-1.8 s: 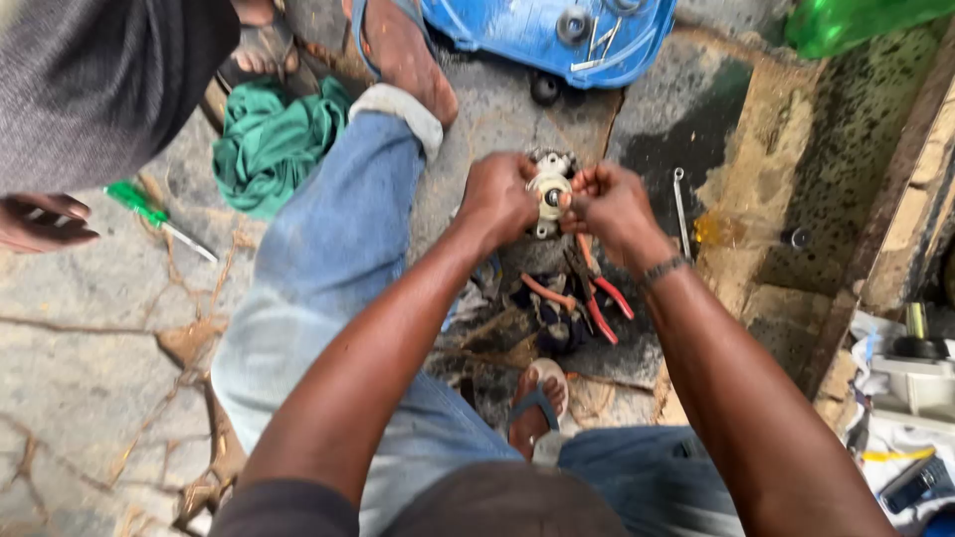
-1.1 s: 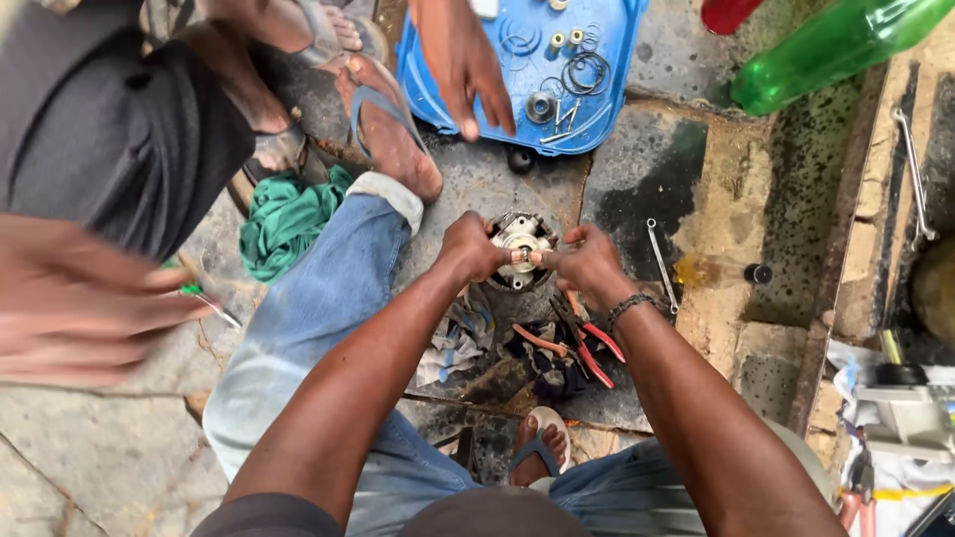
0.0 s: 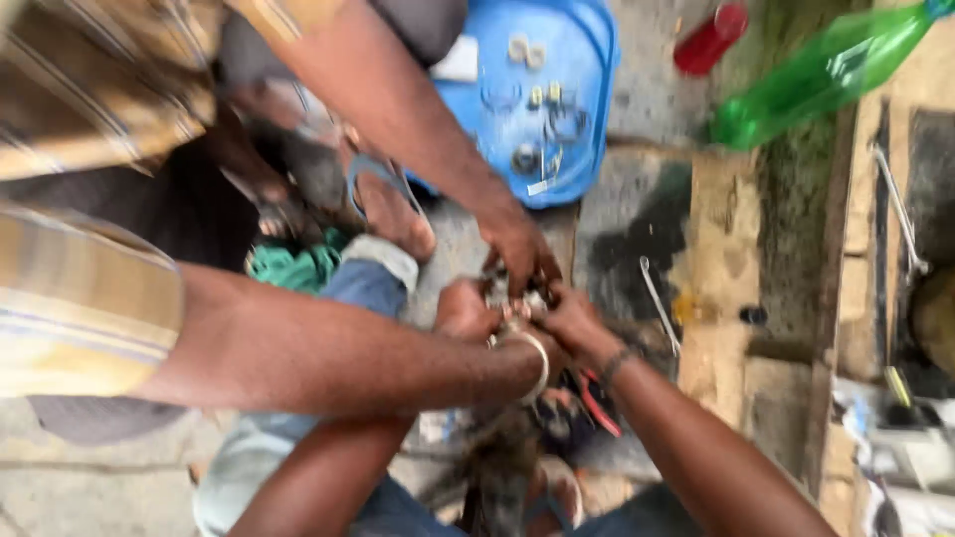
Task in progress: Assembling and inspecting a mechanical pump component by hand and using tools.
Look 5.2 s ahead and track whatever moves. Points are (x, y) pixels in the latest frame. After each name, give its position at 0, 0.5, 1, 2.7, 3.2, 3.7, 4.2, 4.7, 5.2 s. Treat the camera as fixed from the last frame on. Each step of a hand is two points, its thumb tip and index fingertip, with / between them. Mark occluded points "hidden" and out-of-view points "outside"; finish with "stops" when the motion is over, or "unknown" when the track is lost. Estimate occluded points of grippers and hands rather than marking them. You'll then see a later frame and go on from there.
round metal pump assembly: (515, 298) (509, 298) (511, 301) (504, 301) (508, 295) (500, 301) (499, 294) (491, 261) (508, 273)
left hand: (515, 317)/(498, 306) (504, 306)/(490, 286) (506, 307)/(484, 282) (498, 327)/(488, 302) (501, 301)/(480, 273) (497, 304)/(474, 277) (489, 303)/(467, 272) (539, 293)/(545, 284) (553, 322)/(543, 337)
right hand: (523, 313)/(538, 299) (520, 302)/(536, 277) (522, 306)/(535, 280) (516, 306)/(532, 275) (516, 306)/(538, 275) (505, 303)/(533, 271) (501, 303)/(530, 268) (491, 274)/(518, 237) (501, 295)/(506, 260)

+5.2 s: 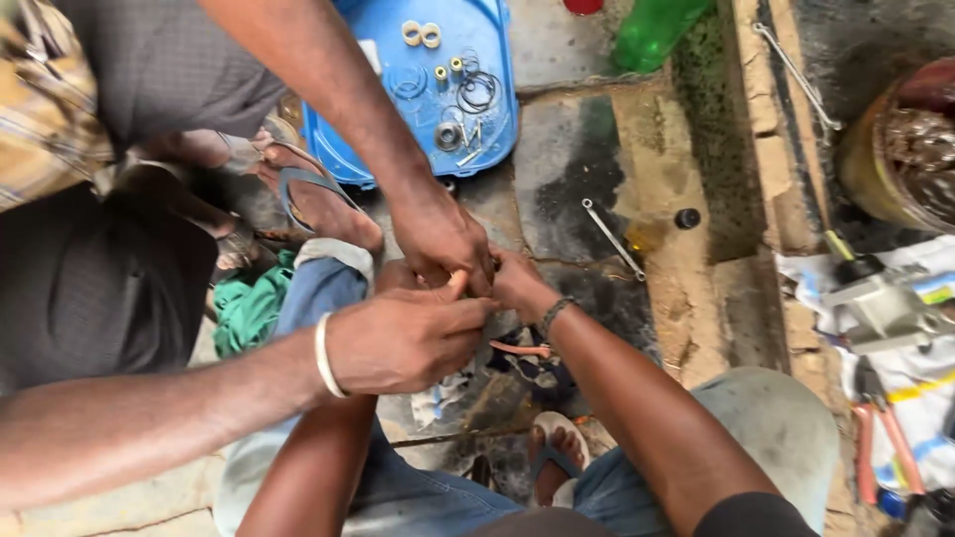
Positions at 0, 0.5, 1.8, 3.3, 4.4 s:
round metal pump assembly: (464, 261) (481, 267) (482, 255) (482, 250) (482, 268)
left hand: (489, 289)/(490, 307) (477, 292)/(471, 299) (525, 344)/(543, 318) (532, 308)/(533, 269) (482, 216)/(501, 224)
right hand: (467, 284)/(467, 251) (474, 268)/(479, 237) (478, 254)/(479, 228) (466, 265)/(483, 226) (467, 269)/(484, 230)

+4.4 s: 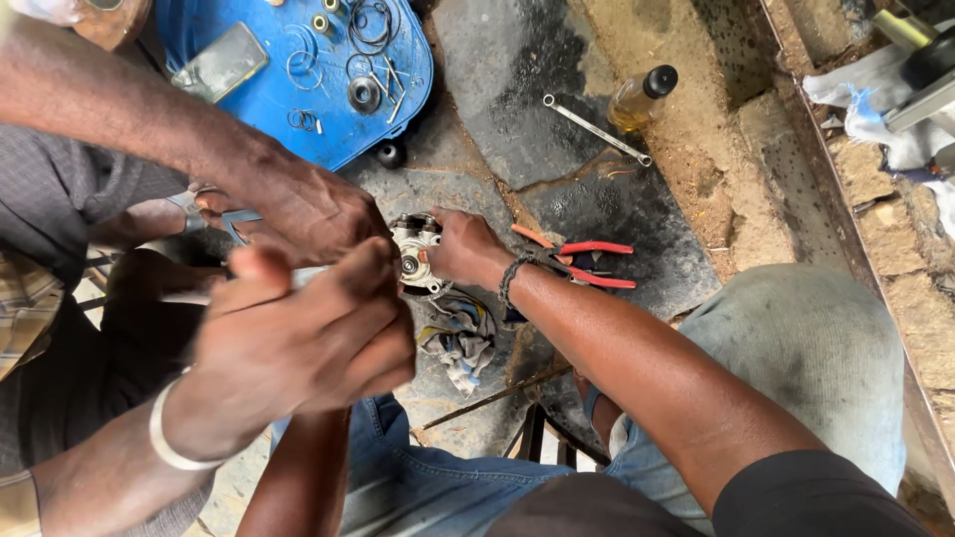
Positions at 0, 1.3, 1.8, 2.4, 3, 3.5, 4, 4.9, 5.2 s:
left hand: (347, 220)/(347, 228) (371, 270)/(384, 276) (437, 370)/(429, 348) (401, 282)/(398, 266) (342, 375)/(338, 355) (361, 361)/(351, 360) (379, 351)/(368, 351) (366, 336)/(356, 342) (367, 340)/(348, 345)
right hand: (428, 255)/(439, 206) (433, 253)/(446, 205) (428, 248)/(442, 199) (435, 251)/(449, 203) (439, 253)/(449, 204) (438, 249)/(445, 201) (435, 252)/(444, 207) (436, 248)/(443, 211) (442, 243)/(449, 226)

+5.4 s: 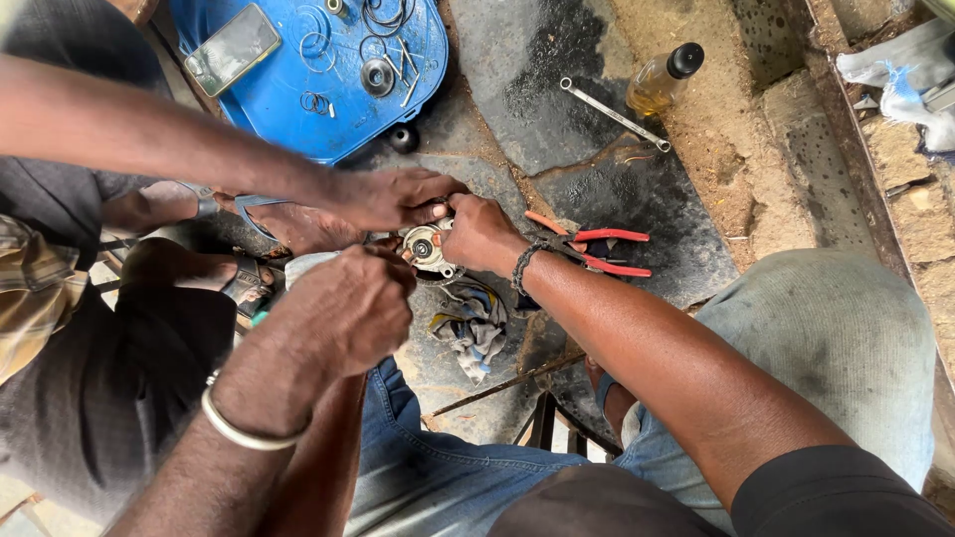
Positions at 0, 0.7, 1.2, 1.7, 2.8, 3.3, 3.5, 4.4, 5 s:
round metal pump assembly: (425, 246) (434, 233) (435, 234) (438, 233) (432, 237) (431, 236) (435, 233) (447, 229) (424, 214)
left hand: (365, 325)/(358, 319) (405, 299)/(397, 291) (389, 289)/(364, 298) (394, 272)/(370, 278) (371, 236)/(401, 238) (348, 247)/(352, 250) (357, 250)/(366, 251) (418, 261)/(426, 246) (423, 251)/(414, 231)
right hand: (443, 243)/(455, 219) (454, 231)/(464, 186) (453, 231)/(466, 185) (450, 231)/(464, 185) (448, 234)/(468, 193) (447, 231)/(465, 192) (447, 231)/(470, 188) (447, 253)/(441, 262) (556, 226)/(560, 225)

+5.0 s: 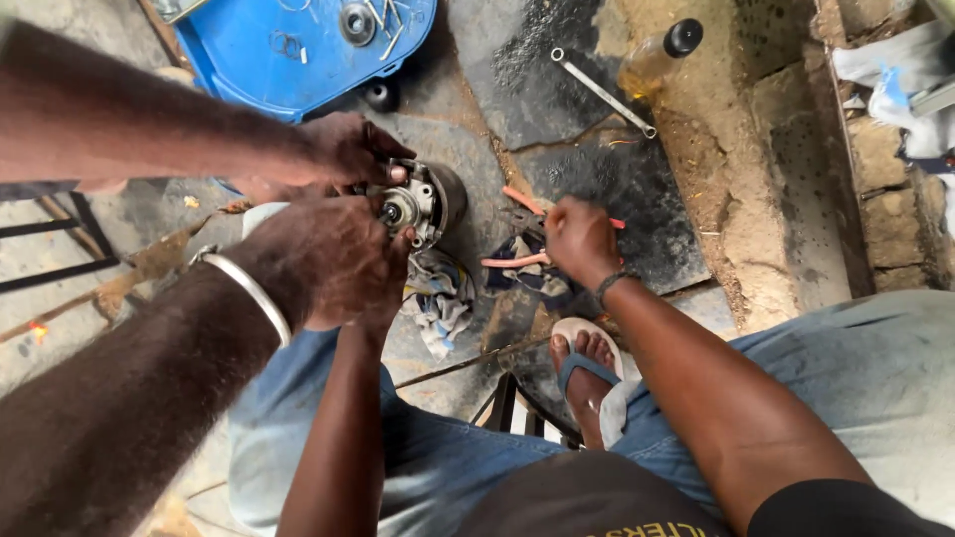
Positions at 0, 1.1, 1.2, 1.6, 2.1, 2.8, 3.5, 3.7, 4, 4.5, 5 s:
round metal pump assembly: (409, 209) (402, 221) (402, 221) (418, 224) (404, 233) (407, 236) (412, 240) (412, 241) (419, 249) (416, 233) (409, 237)
orange-handled pliers: (528, 234) (502, 240) (498, 223) (393, 146) (340, 133) (353, 134) (335, 126) (332, 118) (311, 104) (316, 104) (323, 103)
left hand: (407, 246)/(397, 226) (536, 278)/(522, 269) (524, 275)/(517, 268) (442, 266)/(408, 240) (357, 251)/(334, 228) (413, 254)/(382, 222) (418, 257)/(391, 225) (408, 259)/(388, 224) (373, 253)/(389, 229) (351, 263)/(383, 235) (344, 260)/(370, 235)
right hand: (542, 227)/(546, 226) (515, 200)/(503, 199) (515, 189)/(494, 185) (449, 100)/(409, 65) (391, 127)/(355, 80) (403, 132)/(365, 80) (377, 152)/(354, 78) (379, 156)/(346, 90) (375, 193)/(341, 117) (400, 229)/(323, 141) (402, 237)/(324, 161)

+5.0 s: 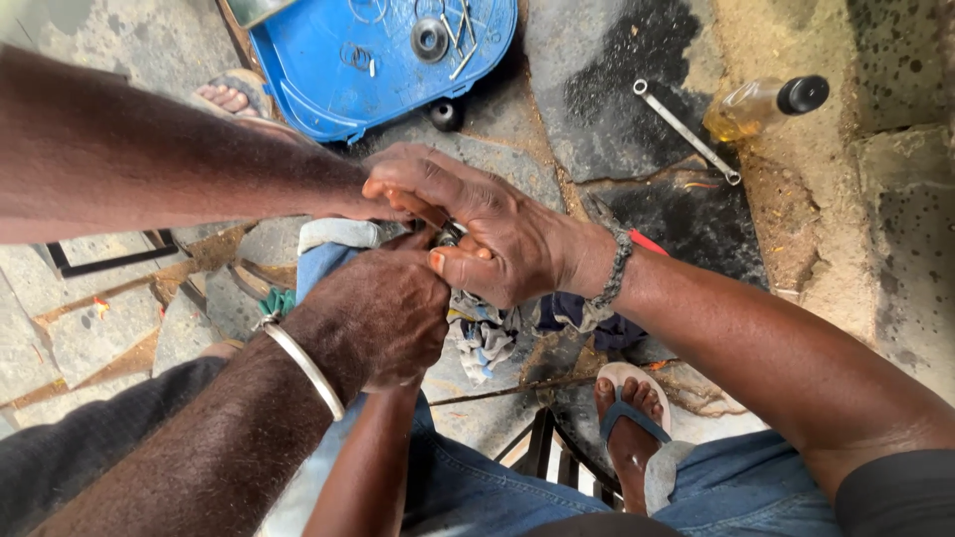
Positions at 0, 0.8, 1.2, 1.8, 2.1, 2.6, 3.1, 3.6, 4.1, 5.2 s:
round metal pump assembly: (452, 239) hidden hidden (459, 248) (471, 261) (470, 255) (468, 265) (474, 277) (486, 273) (468, 282)
orange-handled pliers: (425, 210) (426, 243) (437, 259) (448, 244) (445, 176) (460, 195) (456, 210) (457, 234) (498, 194) (596, 323)
red-handled pliers: (642, 240) (642, 240) (642, 240) (642, 240) (642, 240) (642, 240) (642, 240) (642, 240) hidden (677, 288)
left hand: (385, 259)/(412, 235) (383, 345)/(362, 338) (401, 335)/(382, 328) (417, 353)/(388, 343) (411, 336)/(385, 324) (403, 287)/(387, 286) (399, 331)/(372, 325) (413, 342)/(383, 335) (426, 247)/(434, 263) (358, 294)/(354, 291)
right hand: (455, 259)/(381, 182) (438, 263)/(375, 213) (442, 263)/(390, 239) (457, 272)/(402, 213) (458, 203)/(427, 159) (470, 218)/(425, 168) (463, 226)/(426, 189) (472, 241)/(439, 223) (502, 179)/(490, 180) (663, 296)/(674, 267)

